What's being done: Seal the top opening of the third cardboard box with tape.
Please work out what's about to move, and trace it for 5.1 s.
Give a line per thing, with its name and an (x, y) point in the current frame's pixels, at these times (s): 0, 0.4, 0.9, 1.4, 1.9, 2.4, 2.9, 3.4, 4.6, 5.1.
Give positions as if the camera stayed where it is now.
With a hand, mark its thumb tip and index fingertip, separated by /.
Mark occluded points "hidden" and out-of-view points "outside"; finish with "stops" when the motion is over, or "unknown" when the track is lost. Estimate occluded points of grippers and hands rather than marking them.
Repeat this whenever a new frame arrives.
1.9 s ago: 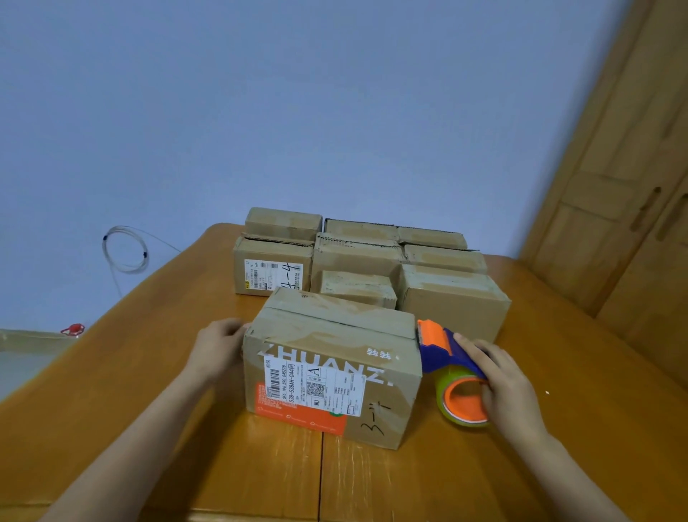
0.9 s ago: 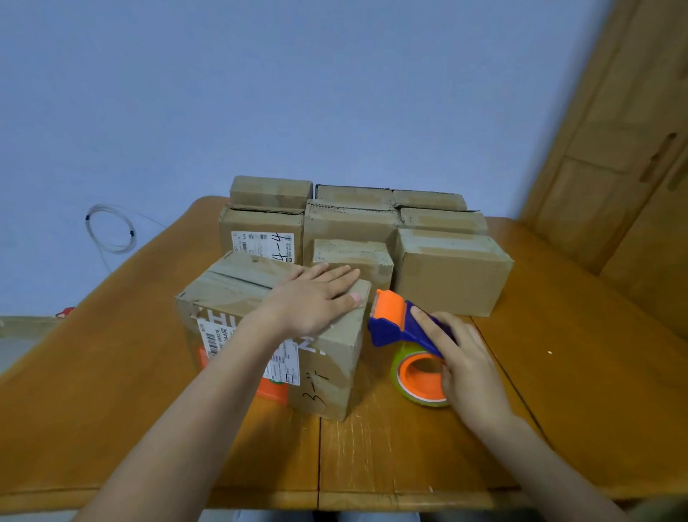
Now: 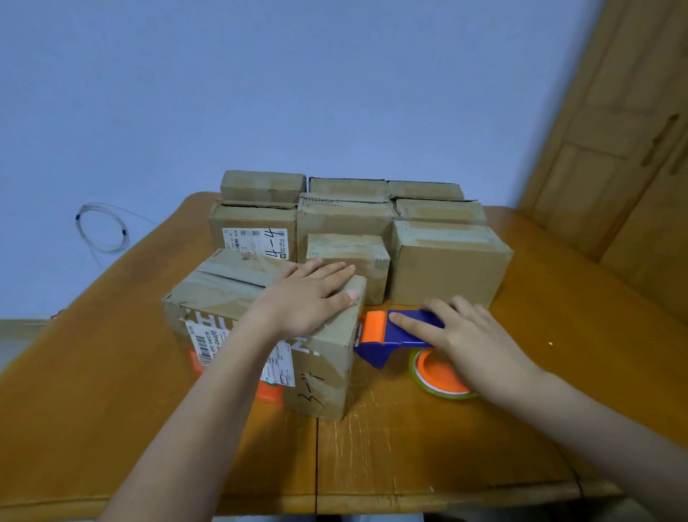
cardboard box with ZHUANZ print: (265, 334) (264, 333) (265, 333) (265, 334) (263, 336) (282, 370) (279, 376) (333, 373) (329, 359) (329, 359)
blue and orange tape dispenser with tape roll: (419, 349) (419, 337) (408, 361) (448, 337) (440, 347) (448, 303) (435, 286) (421, 268) (452, 247) (439, 253)
left hand: (354, 289)/(356, 261) (354, 288)/(356, 261) (356, 289)/(356, 260) (354, 288)/(356, 260) (358, 283)/(350, 261) (341, 261)/(296, 269) (335, 321)/(347, 278) (363, 286)/(357, 267) (333, 188)/(352, 216) (376, 220)/(378, 249)
right hand: (439, 354)/(402, 306) (441, 335)/(396, 299) (403, 359)/(366, 338) (474, 324)/(422, 288) (447, 356)/(431, 324) (461, 309)/(438, 272) (450, 285)/(420, 260) (438, 259)/(405, 214) (481, 250)/(449, 186) (474, 254)/(436, 198)

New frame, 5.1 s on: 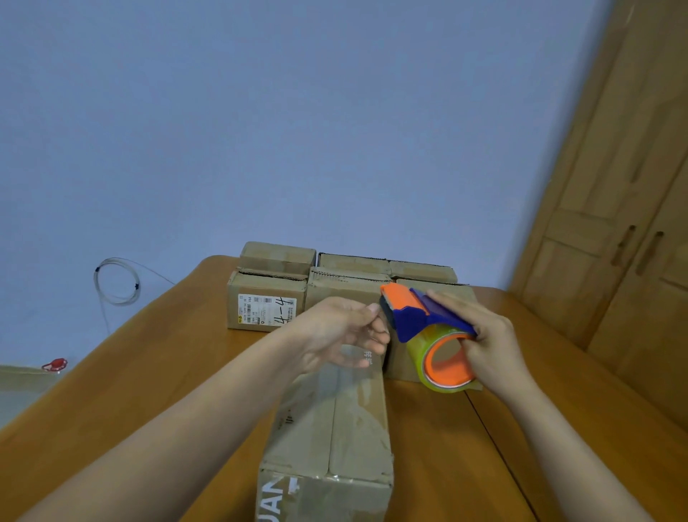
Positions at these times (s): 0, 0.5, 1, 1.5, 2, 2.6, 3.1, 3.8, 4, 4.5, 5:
cardboard box with ZHUANZ print: (328, 436) (328, 436) (328, 436) (328, 436) (328, 436) (328, 436) (332, 426) (328, 424) (318, 422) (285, 416) (269, 416)
blue and orange tape dispenser with tape roll: (433, 336) (422, 310) (455, 338) (453, 339) (445, 333) (422, 370) (407, 384) (407, 386) (407, 386) (396, 390) (396, 394)
left hand: (381, 305)/(382, 331) (350, 287)/(347, 305) (283, 309)/(274, 325) (298, 308)/(288, 331) (292, 302)/(281, 321) (289, 332)/(280, 352) (299, 339)/(294, 364) (276, 317)/(288, 333) (341, 318)/(317, 313) (381, 348)/(331, 307) (370, 341)/(337, 296)
right hand: (463, 339)/(430, 290) (438, 305)/(413, 268) (472, 329)/(442, 297) (483, 337)/(444, 306) (469, 331)/(434, 302) (449, 379)/(422, 339) (434, 400)/(417, 352) (435, 413)/(421, 359) (430, 411)/(418, 358) (394, 422)/(408, 368) (394, 429)/(397, 371)

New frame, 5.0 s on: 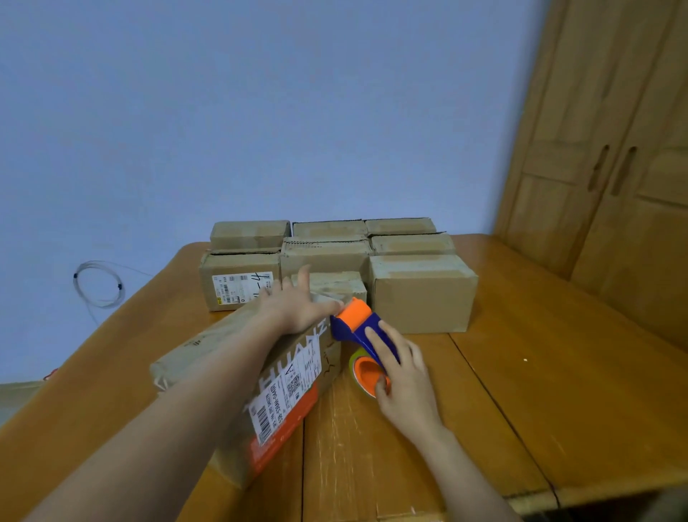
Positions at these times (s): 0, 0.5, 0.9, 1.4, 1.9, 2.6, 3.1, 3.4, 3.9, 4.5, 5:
cardboard box with ZHUANZ print: (252, 387) (245, 386) (244, 386) (244, 385) (244, 385) (244, 382) (235, 378) stops
blue and orange tape dispenser with tape roll: (368, 347) (373, 353) (374, 367) (378, 364) (379, 339) (421, 381) stops
left hand: (342, 301)/(306, 261) (344, 307)/(309, 261) (342, 309)/(311, 260) (346, 309)/(311, 260) (337, 313)/(311, 258) (336, 335)/(327, 264) (324, 334)/(326, 276) (315, 347)/(320, 282) (313, 351)/(320, 283) (318, 349)/(321, 283) (317, 346)/(319, 282)
right hand: (377, 380)/(370, 325) (385, 394)/(373, 335) (385, 432)/(369, 354) (399, 355)/(357, 320) (370, 312)/(337, 312) (439, 383)/(409, 352) (377, 335)/(359, 294) (345, 349)/(331, 308) (341, 367)/(323, 323) (332, 308)/(335, 288) (322, 313)/(315, 309)

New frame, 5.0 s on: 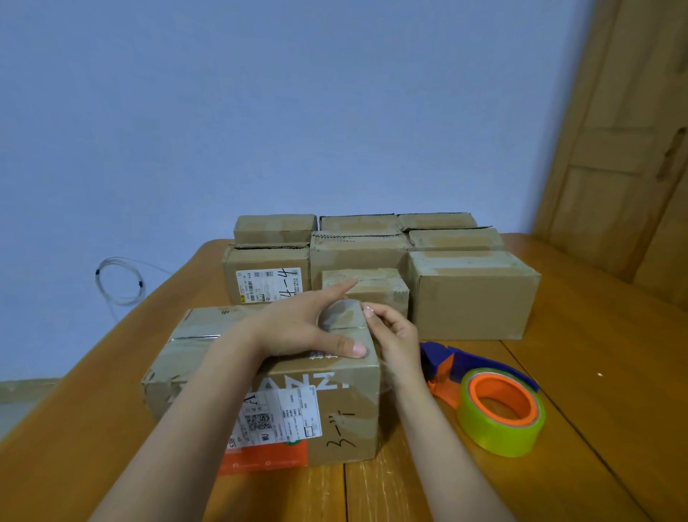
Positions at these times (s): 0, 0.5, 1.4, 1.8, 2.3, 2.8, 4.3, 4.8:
cardboard box with ZHUANZ print: (267, 387) (267, 386) (267, 389) (268, 390) (264, 394) (264, 395) (266, 389) (289, 378)
left hand: (366, 351)/(362, 275) (368, 351)/(364, 280) (368, 350)/(360, 282) (372, 355)/(361, 285) (369, 354)/(360, 287) (370, 355)/(361, 286) (370, 349)/(360, 279) (339, 339)/(306, 291)
right hand: (363, 312)/(355, 307) (362, 312)/(359, 309) (382, 328)/(368, 300) (389, 339)/(363, 311) (376, 378)/(377, 380) (380, 355)/(373, 374) (365, 316)/(339, 310) (370, 332)/(357, 321)

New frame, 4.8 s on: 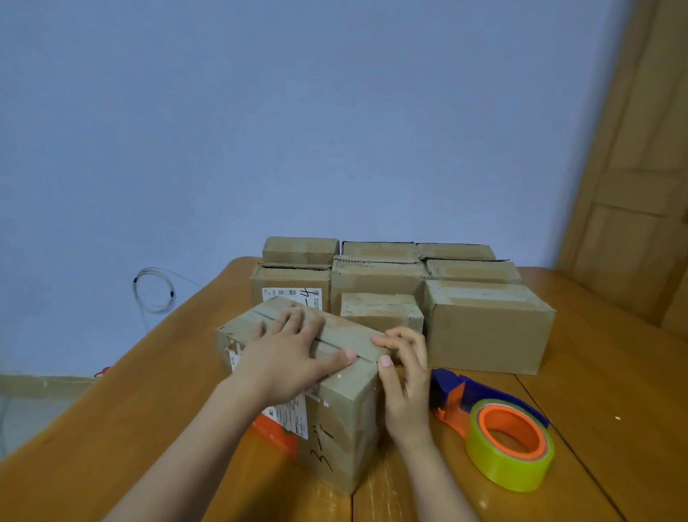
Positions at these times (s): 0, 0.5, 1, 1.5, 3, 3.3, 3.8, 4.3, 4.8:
cardboard box with ZHUANZ print: (306, 387) (309, 391) (338, 425) (343, 436) (372, 429) stops
blue and orange tape dispenser with tape roll: (497, 428) (497, 428) (497, 428) (497, 428) (447, 284) (436, 279) (418, 277) (478, 299) (479, 313)
left hand: (354, 356)/(326, 311) (349, 367)/(328, 317) (346, 402)/(358, 353) (381, 351)/(370, 322) (376, 263)/(381, 284) (370, 259)/(368, 279) (344, 279)/(348, 289) (300, 299)/(297, 307) (307, 300)/(302, 318)
right hand: (383, 352)/(371, 341) (374, 336)/(380, 350) (340, 364)/(326, 315) (454, 366)/(429, 328) (478, 264)/(426, 229) (451, 258)/(409, 226) (445, 265)/(393, 230) (499, 294)/(452, 254) (505, 320)/(458, 275)

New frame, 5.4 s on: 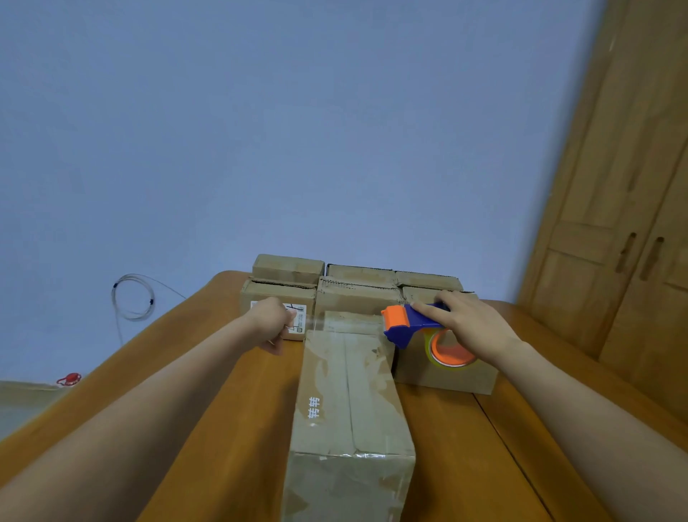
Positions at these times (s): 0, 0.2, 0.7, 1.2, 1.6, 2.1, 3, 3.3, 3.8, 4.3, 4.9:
cardboard box with ZHUANZ print: (348, 433) (348, 433) (348, 433) (348, 433) (348, 433) (341, 427) (273, 431) (269, 421) (260, 413) stops
blue and orange tape dispenser with tape roll: (432, 333) (432, 334) (428, 341) (419, 363) (411, 374) (405, 378) (380, 407) (378, 407) (384, 414) (393, 420) (409, 444)
left hand: (290, 314)/(286, 328) (291, 315)/(289, 326) (292, 318)/(283, 334) (291, 329)/(285, 344) (290, 328)/(287, 345) (302, 335)/(305, 350) (355, 329)/(325, 317) (357, 339)/(328, 308) (351, 359)/(329, 320) (353, 357)/(326, 316) (353, 356)/(327, 309)
right hand: (450, 338)/(417, 301) (455, 341)/(419, 302) (451, 351)/(417, 313) (443, 380)/(417, 332) (432, 393)/(414, 344) (422, 401)/(415, 350) (376, 432)/(399, 375) (371, 440)/(402, 382) (368, 463)/(385, 390) (382, 451)/(390, 379) (397, 448)/(381, 384)

